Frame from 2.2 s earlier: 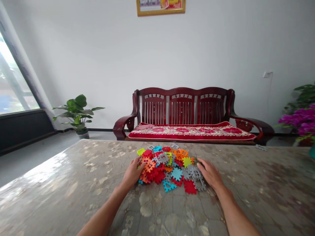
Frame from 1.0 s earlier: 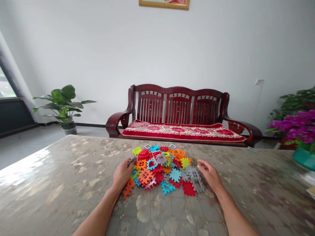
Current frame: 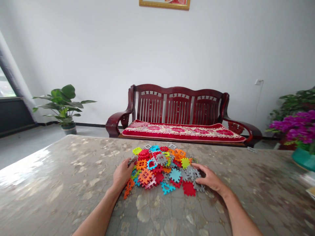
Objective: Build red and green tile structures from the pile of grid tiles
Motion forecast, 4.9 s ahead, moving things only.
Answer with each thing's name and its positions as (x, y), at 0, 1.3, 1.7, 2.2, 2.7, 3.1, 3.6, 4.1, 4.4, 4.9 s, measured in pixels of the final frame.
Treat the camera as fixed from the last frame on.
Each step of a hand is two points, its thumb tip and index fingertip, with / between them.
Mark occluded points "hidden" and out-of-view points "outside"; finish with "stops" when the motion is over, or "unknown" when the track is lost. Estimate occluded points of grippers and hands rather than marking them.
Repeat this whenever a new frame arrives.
gray grid tiles: (194, 174) (194, 169) (195, 168) (195, 168) (196, 167) (191, 162) (159, 151) hidden hidden hidden
left hand: (133, 163)/(133, 162) (132, 161)/(133, 159) (130, 160)/(133, 157) (131, 166)/(136, 158) (130, 163)/(134, 159) (130, 162)/(134, 157) (134, 159)/(136, 155) (143, 166)/(145, 156) (142, 164)/(143, 156) (138, 162)/(139, 156)
right hand: (196, 180)/(192, 165) (198, 171)/(195, 164) (197, 171)/(195, 164) (198, 170)/(196, 164) (198, 169)/(198, 163) (193, 163)/(193, 157) (160, 153)/(160, 146) (182, 157)/(181, 150) (197, 164)/(199, 158) (194, 166)/(191, 156)

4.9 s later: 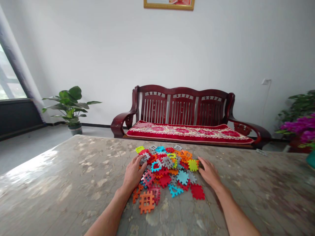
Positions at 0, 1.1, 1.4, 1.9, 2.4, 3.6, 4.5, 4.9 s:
gray grid tile: hidden (206, 165) (207, 165) (204, 168) (202, 170) (167, 151) hidden hidden
right hand: (201, 168)/(197, 158) (209, 166)/(208, 161) (207, 165)/(205, 162) (205, 170)/(203, 166) (206, 169)/(204, 168) (168, 156)/(166, 148) (167, 164)/(162, 159) (180, 155)/(179, 150)

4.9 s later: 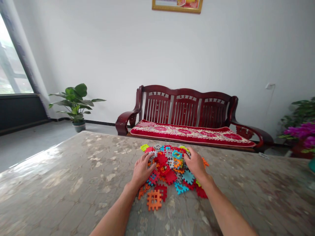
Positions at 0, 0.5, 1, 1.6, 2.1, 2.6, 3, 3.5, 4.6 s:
orange grid tile: (154, 200) (154, 200) (154, 200) (154, 200) (154, 200) (154, 200) (152, 204) (155, 192) (151, 187)
left hand: (153, 164)/(153, 155) (152, 162)/(152, 155) (148, 161)/(149, 156) (145, 156)/(146, 153) (146, 156)/(148, 154) (156, 167)/(152, 152) (167, 209)/(168, 168) (164, 178)/(166, 164) (146, 157)/(147, 153)
right hand: (186, 154)/(184, 149) (196, 166)/(193, 157) (210, 170)/(209, 164) (204, 165)/(204, 159) (213, 163)/(207, 163) (213, 163)/(206, 162) (213, 164)/(206, 163) (211, 163)/(206, 162) (209, 163)/(203, 164)

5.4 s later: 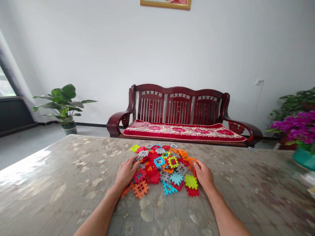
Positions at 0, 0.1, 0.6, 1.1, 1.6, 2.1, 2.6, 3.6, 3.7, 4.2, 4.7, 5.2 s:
orange square frame tile: (192, 161) (196, 162) (201, 163) (201, 162) (198, 161) (196, 164) (195, 164) (194, 165) (194, 165) (194, 165) (194, 165) (190, 165)
right hand: (195, 163)/(192, 162) (199, 162)/(196, 161) (208, 167)/(206, 161) (203, 166)/(201, 165) (202, 165)/(199, 163) (194, 165)/(192, 164) (190, 169)/(184, 164) (206, 156)/(204, 154) (209, 157)/(206, 155) (203, 163)/(202, 160) (201, 161)/(197, 159) (197, 165)/(191, 161)

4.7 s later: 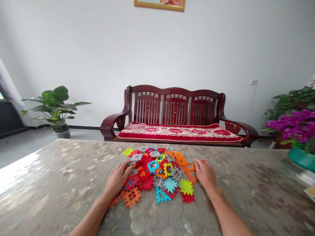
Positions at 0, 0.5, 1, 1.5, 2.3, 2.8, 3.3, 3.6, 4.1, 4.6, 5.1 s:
red square tile: hidden hidden (178, 169) (180, 165) (204, 163) (203, 163) (204, 163) (204, 163) (204, 163) (201, 164) (201, 164)
left hand: (131, 166)/(132, 162) (130, 166)/(131, 162) (131, 166)/(132, 162) (131, 166)/(132, 162) (131, 166)/(131, 162) (131, 166)/(131, 162) (127, 165)/(127, 160) (125, 165)/(125, 161) (125, 165)/(126, 162) stops
right hand: (197, 164)/(193, 161) (193, 167)/(187, 164) (182, 176)/(175, 162) (183, 170)/(179, 160) (206, 166)/(206, 157) (203, 164)/(208, 158) (203, 164)/(207, 157) (204, 165)/(205, 156) (203, 165)/(205, 156) (202, 166)/(204, 157) (201, 164)/(203, 158)

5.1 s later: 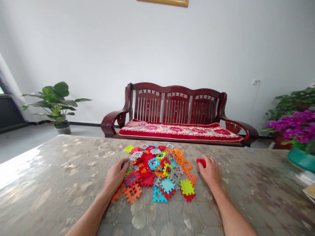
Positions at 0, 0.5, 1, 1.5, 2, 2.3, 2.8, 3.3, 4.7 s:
solid lime green tile: (187, 187) (187, 187) (187, 187) (186, 186) (185, 161) (177, 153) stops
solid red tile: (189, 197) (189, 197) (189, 197) (189, 197) (189, 197) (189, 197) (188, 192) (202, 162) (203, 163)
right hand: (201, 162)/(203, 156) (202, 162)/(199, 158) (198, 165)/(192, 161) (189, 190)/(181, 172) (190, 165)/(188, 160) (189, 177)/(186, 172) (193, 203)/(187, 188) (204, 161)/(200, 160) (206, 166)/(211, 158)

